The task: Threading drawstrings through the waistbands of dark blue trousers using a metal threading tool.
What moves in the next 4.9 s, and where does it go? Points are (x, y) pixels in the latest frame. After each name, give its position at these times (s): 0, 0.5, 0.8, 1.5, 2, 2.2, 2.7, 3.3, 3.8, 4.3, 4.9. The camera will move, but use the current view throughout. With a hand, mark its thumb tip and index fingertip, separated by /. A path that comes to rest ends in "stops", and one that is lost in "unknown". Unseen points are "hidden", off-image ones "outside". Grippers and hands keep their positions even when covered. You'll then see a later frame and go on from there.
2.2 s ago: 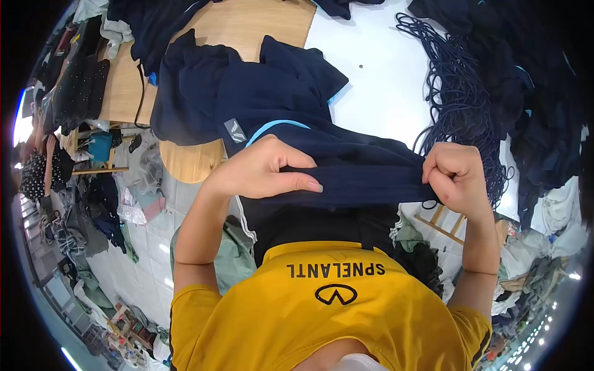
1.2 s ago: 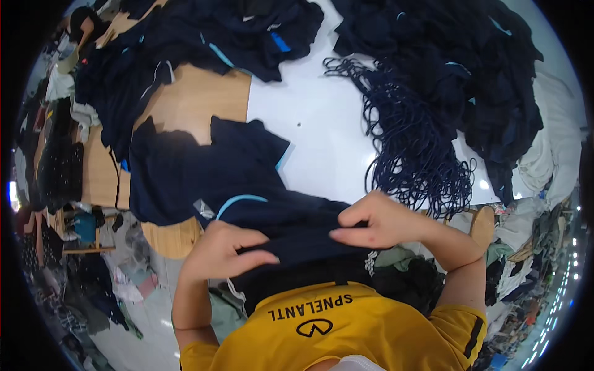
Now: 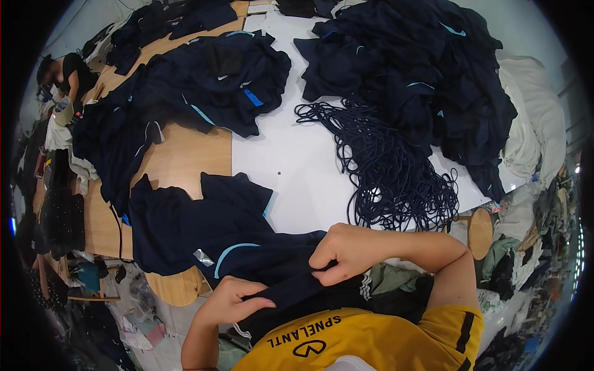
dark blue trousers with light blue trim: (274, 262) (273, 259) (261, 253) (239, 254) (256, 248) (245, 249) (230, 242) (203, 241) (233, 234) (228, 240) (204, 259)
left hand: (272, 306)/(270, 299) (290, 292)/(284, 283) (295, 279)/(291, 272) (201, 269)/(199, 259) (302, 289)/(298, 276) (294, 287)/(292, 283) (288, 272)/(287, 258) (274, 248)/(270, 239) (272, 258)/(263, 252) (298, 263)/(288, 260) (231, 236)/(227, 229)
right hand: (322, 276)/(335, 268) (324, 276)/(338, 268) (301, 276)/(315, 266) (322, 269)/(332, 248) (339, 215)/(336, 218) (329, 221)/(325, 222) (298, 304)/(255, 251) (288, 252)/(273, 228) (323, 237)/(323, 228) (291, 280)/(274, 229) (290, 252)/(299, 201)

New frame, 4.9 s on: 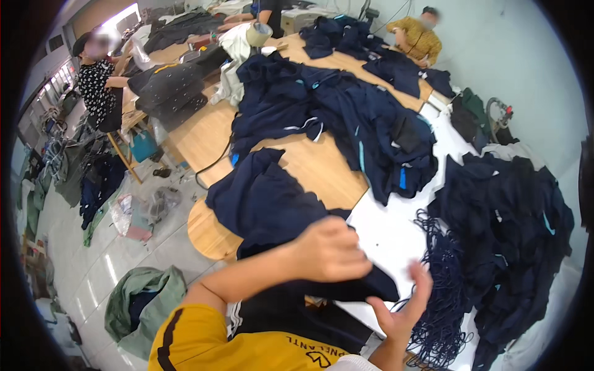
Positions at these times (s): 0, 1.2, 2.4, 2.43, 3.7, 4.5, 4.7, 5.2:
dark blue trousers with light blue trim: (316, 260) (326, 263) (336, 251) (335, 252) (340, 257) (342, 263) (346, 263) (340, 249)
metal threading tool: hidden hidden hidden hidden hidden (359, 253) (355, 255) (303, 227)
left hand: (351, 263)/(357, 257) (345, 310)/(345, 303) (299, 260)/(292, 247) (311, 270)/(306, 257) (312, 287)/(299, 277) (333, 253)/(343, 242) (347, 271)/(356, 254) (315, 233)/(323, 236)
right hand: (367, 303)/(410, 278) (345, 314)/(365, 267) (344, 306)/(376, 266) (343, 309)/(377, 266) (353, 321)/(382, 276) (384, 279)/(373, 275) (378, 283)/(369, 279) (354, 288)/(355, 268)

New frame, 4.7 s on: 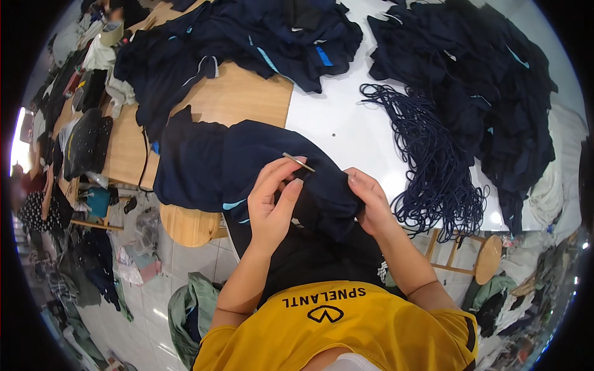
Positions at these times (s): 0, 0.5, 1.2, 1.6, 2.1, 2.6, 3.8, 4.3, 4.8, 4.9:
dark blue trousers with light blue trim: (297, 176) (285, 164) (293, 173) (283, 156) (276, 171) (273, 189) (262, 179) (383, 124) (303, 172) (301, 173)
metal threading tool: (299, 162) (214, 171) hidden hidden hidden hidden (122, 240) (139, 218) (219, 159) (207, 167)
left hand: (301, 184)/(299, 161) (231, 169)/(244, 165) (237, 160)/(254, 164) (298, 181)/(311, 173) (272, 169)/(273, 154) (249, 150)/(250, 146) (74, 257)/(80, 248) (107, 237)/(107, 222) (178, 169)/(182, 158) (169, 182)/(168, 166)
right hand: (349, 178)/(337, 178) (329, 196)/(314, 175) (298, 228)/(296, 217) (305, 201)/(305, 194) (307, 205)/(306, 184) (314, 213)/(308, 203) (364, 159)/(344, 134) (422, 105)/(425, 84) (291, 158)/(280, 153) (291, 164)/(282, 154)

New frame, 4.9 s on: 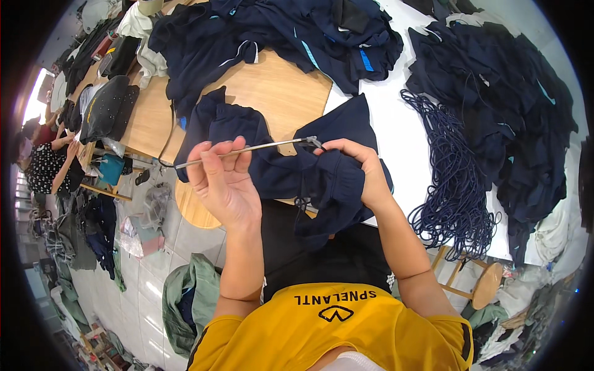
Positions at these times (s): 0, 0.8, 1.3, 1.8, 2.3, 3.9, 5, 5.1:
dark blue trousers with light blue trim: (334, 172) (345, 170) (363, 155) (329, 160) (344, 169) hidden hidden hidden
metal threading tool: (246, 150) (293, 190) (345, 198) hidden hidden hidden hidden hidden
left hand: (203, 159)/(204, 143) (276, 211)/(267, 192) (361, 226)/(341, 182) (213, 199)/(219, 168) (333, 254)/(338, 227) unknown
right hand: (326, 161)/(319, 150) (336, 173)/(337, 160) (360, 175)/(370, 151) (398, 162)/(411, 136) (327, 215)/(311, 179) unknown

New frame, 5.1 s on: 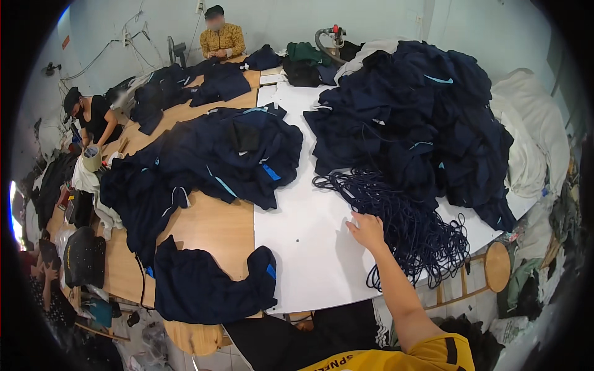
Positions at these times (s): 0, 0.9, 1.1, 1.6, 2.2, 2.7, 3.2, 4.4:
dark blue trousers with drawstring: (339, 139) (339, 139) (339, 139) (339, 139) (292, 148) (236, 272) (230, 290) (223, 300)
right hand: (353, 222)/(358, 211) (353, 154)/(351, 146) (307, 186)/(303, 170) (333, 179)/(333, 170) (288, 196)/(282, 173) (291, 265)/(283, 237) (309, 297)/(308, 291) (256, 252)/(244, 235)

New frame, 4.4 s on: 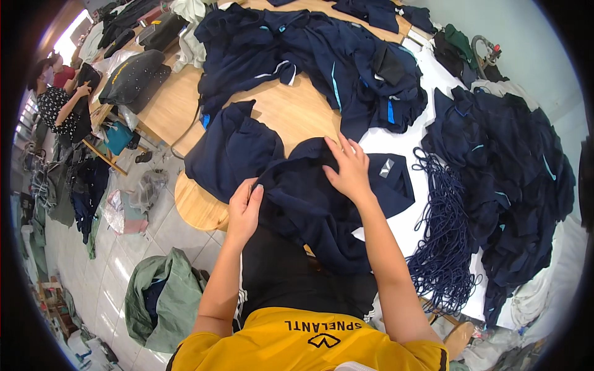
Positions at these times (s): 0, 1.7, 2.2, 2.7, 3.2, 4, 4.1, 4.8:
metal threading tool: hidden hidden hidden hidden hidden hidden (332, 190) (282, 215)
dark blue trousers with drawstring: (320, 199) (339, 205) (344, 211) (352, 225) (347, 218) (354, 208) (356, 207) (447, 186)
left hand: (259, 186)/(261, 183) (272, 177)/(276, 168) (284, 181)/(281, 166) (373, 169)/(374, 161) (284, 132)/(290, 147) (336, 194)/(327, 185) (341, 192)/(329, 186) (303, 187)/(320, 190)
right hand: (327, 165)/(329, 142) (399, 168)/(387, 147) (407, 182)/(391, 156) (396, 190)/(382, 157) (407, 204)/(387, 166) (406, 178)/(430, 170) (389, 188)/(409, 179) (499, 132)/(495, 128)

